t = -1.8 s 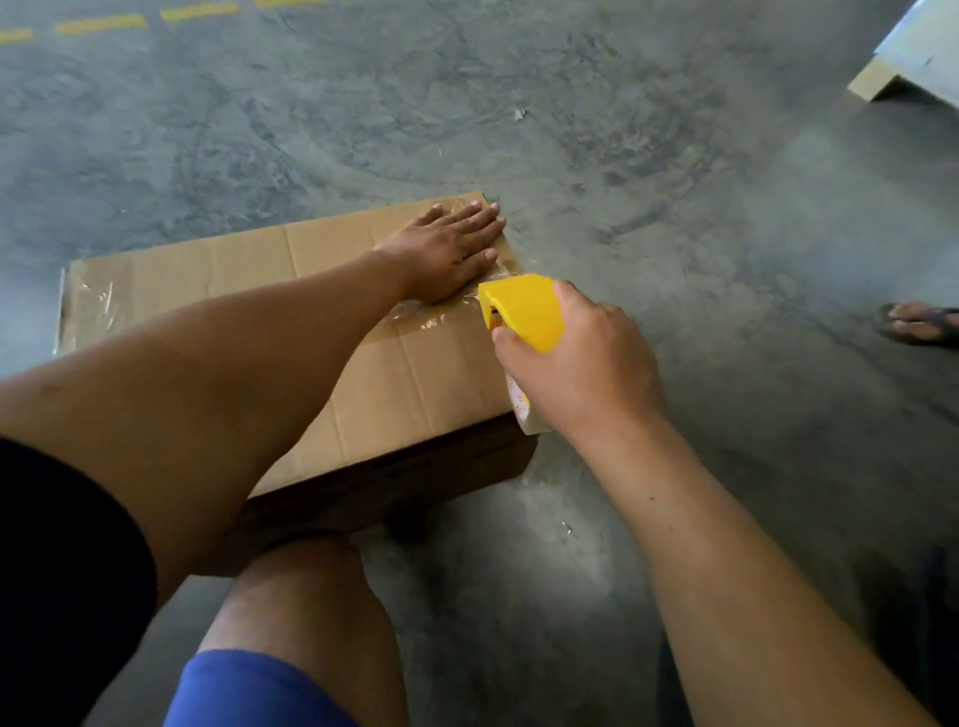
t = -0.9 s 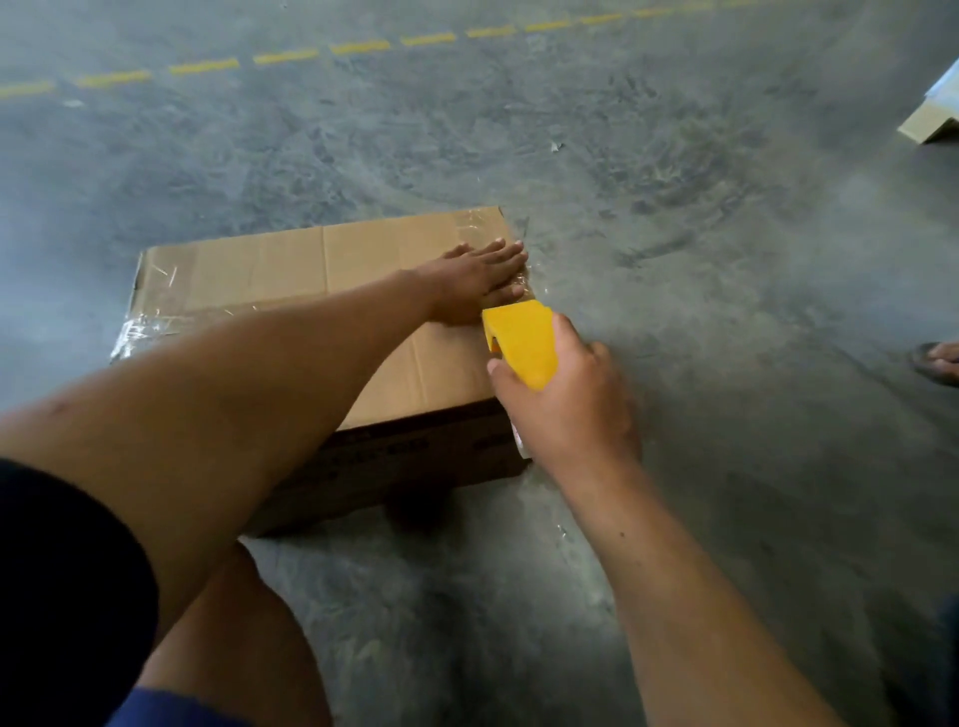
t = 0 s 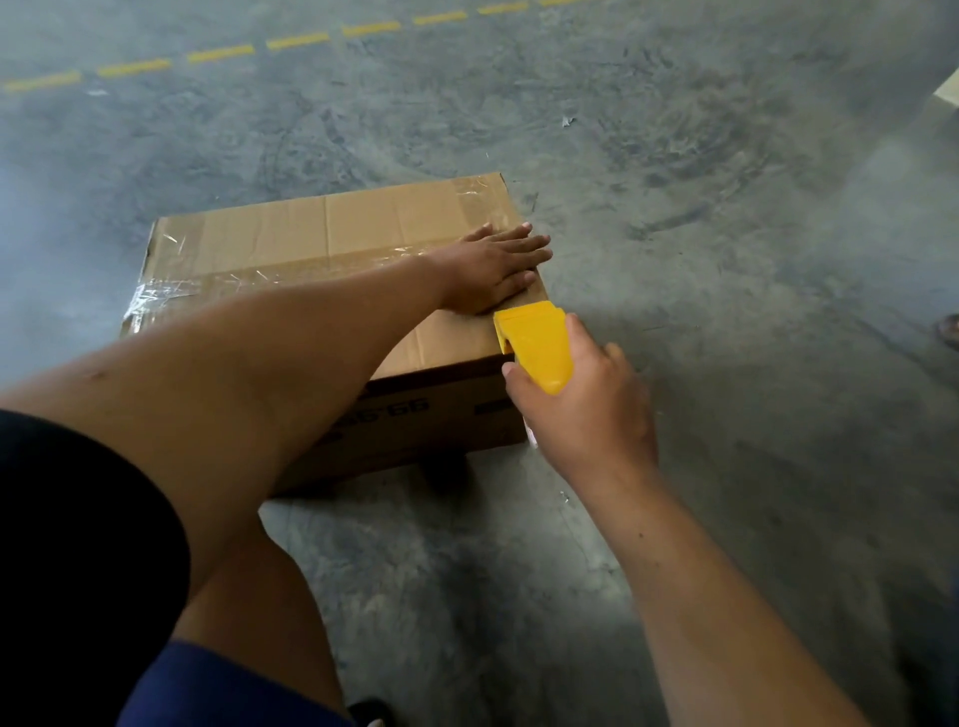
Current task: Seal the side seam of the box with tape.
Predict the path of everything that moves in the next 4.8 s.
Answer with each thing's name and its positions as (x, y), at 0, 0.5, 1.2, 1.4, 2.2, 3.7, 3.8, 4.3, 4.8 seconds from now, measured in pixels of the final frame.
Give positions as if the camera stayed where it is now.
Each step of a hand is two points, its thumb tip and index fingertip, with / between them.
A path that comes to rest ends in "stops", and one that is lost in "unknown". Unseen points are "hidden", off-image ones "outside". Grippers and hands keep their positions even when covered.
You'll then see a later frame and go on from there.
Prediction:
yellow tape dispenser: (538, 351) (547, 380) (552, 394) (557, 416) (561, 455) (553, 394) (521, 380) (294, 387) (108, 295)
left hand: (530, 273)/(547, 248) (530, 268)/(534, 262) (535, 307)/(546, 264) (536, 304)/(544, 261) (550, 336)/(554, 270) (504, 254)/(494, 275) (471, 253)/(469, 294) (298, 297)/(309, 339) (181, 271)/(158, 285)
right hand: (512, 356)/(576, 303) (520, 390)/(583, 329) (522, 407)/(589, 342) (530, 432)/(594, 365) (541, 470)/(600, 409) (532, 411)/(587, 335) (496, 405)/(550, 315) (260, 425)/(318, 309) (57, 320)/(155, 240)

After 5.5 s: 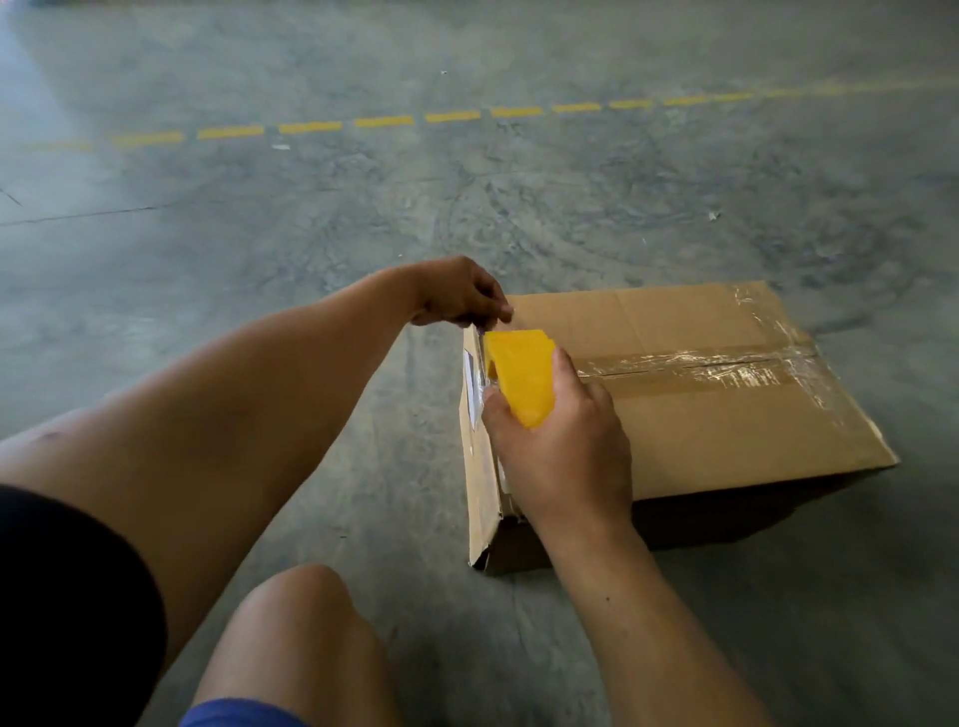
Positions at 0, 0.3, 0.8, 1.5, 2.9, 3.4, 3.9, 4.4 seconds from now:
yellow tape dispenser: (523, 379) (521, 389) (521, 366) (517, 365) (572, 489) (621, 544) (641, 601) (641, 586)
left hand: (506, 316)/(505, 320) (496, 284)/(492, 286) (500, 283)/(492, 286) (514, 301)/(508, 314) (542, 402)/(553, 369) (571, 402)/(585, 374) (585, 422)/(588, 377) (607, 452)/(613, 400)
right hand: (492, 384)/(561, 335) (489, 395)/(559, 343) (494, 365)/(554, 322) (491, 363)/(551, 325) (542, 500)/(603, 434) (596, 559)/(661, 478) (616, 625)/(681, 531) (616, 611)/(680, 523)

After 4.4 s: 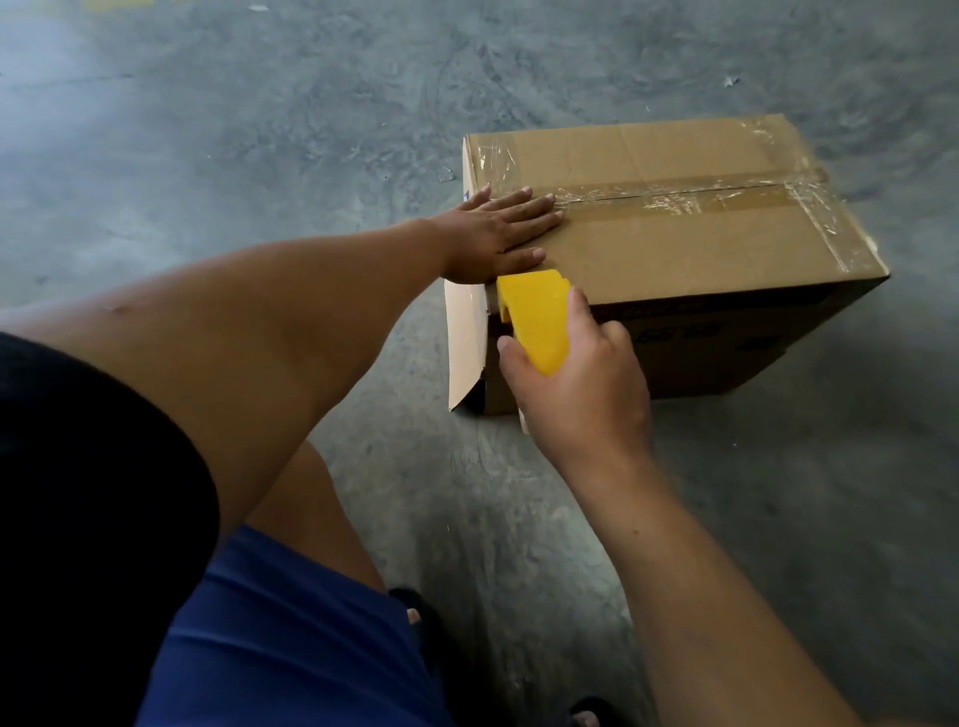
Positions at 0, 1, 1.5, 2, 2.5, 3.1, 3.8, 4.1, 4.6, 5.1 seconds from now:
yellow tape dispenser: (538, 324) (533, 380) (536, 371) (539, 397) (532, 420) (561, 376) (617, 171) (793, 149) (919, 264) (848, 345)
left hand: (544, 253)/(558, 212) (563, 300)/(568, 226) (565, 304)/(564, 221) (564, 288)/(562, 217) (566, 317)/(563, 222) (550, 322)/(558, 227) (591, 229)/(584, 175) (715, 221)/(707, 170) (880, 246)/(854, 182) (879, 252)/(862, 188)
right hand: (509, 334)/(582, 276) (502, 397)/(574, 341) (518, 373)/(582, 326) (516, 411)/(586, 353) (531, 395)/(563, 380) (547, 385)/(604, 344) (609, 209)/(686, 162) (811, 173)/(837, 134) (908, 288)/(943, 248) (813, 377)/(827, 331)

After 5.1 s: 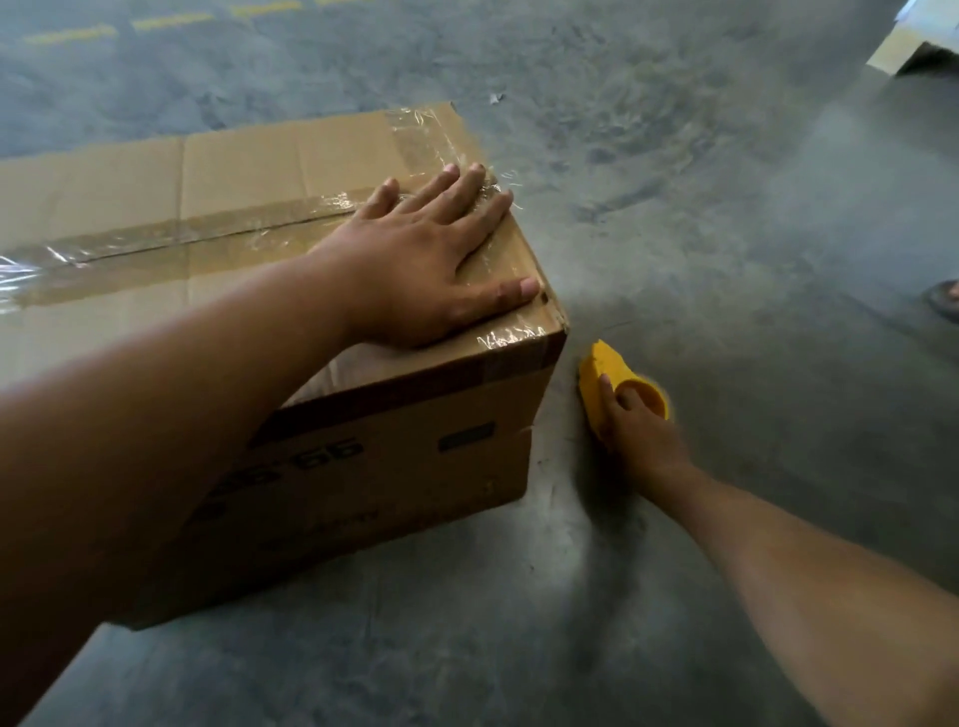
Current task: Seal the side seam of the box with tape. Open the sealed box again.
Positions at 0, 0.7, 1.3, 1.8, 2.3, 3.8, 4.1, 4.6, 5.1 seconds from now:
brown cardboard box: (270, 337) (270, 337) (274, 352) (226, 358) (103, 232) (297, 355) (235, 377) (195, 287) (253, 331)
left hand: (532, 284)/(513, 185) (270, 219)/(244, 156) outside outside outside outside/(7, 224) outside (2, 466)/outside (114, 535)/outside
right hand: (609, 433)/(609, 369) (417, 114)/(429, 89) (321, 115)/(376, 96) (313, 138)/(348, 62) (290, 109)/outside (382, 258)/(432, 180) (328, 309)/(386, 194) (334, 377)/(398, 242) (376, 444)/(422, 348)

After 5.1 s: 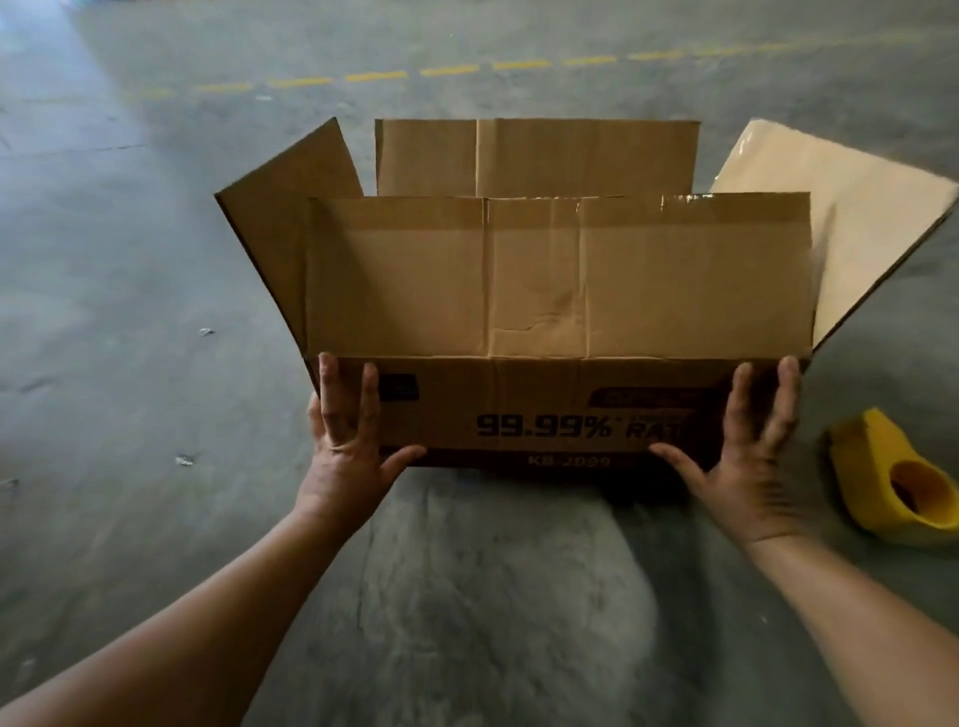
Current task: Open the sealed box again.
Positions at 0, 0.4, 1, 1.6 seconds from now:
brown cardboard box: (557, 315) (533, 301) (523, 270) (530, 267)
left hand: (424, 452)/(366, 360) (428, 471)/(366, 371) (433, 459)/(375, 364) (418, 462)/(377, 364)
right hand: (660, 443)/(749, 362) (643, 437)/(705, 360) (633, 398)/(676, 333) (634, 409)/(674, 337)

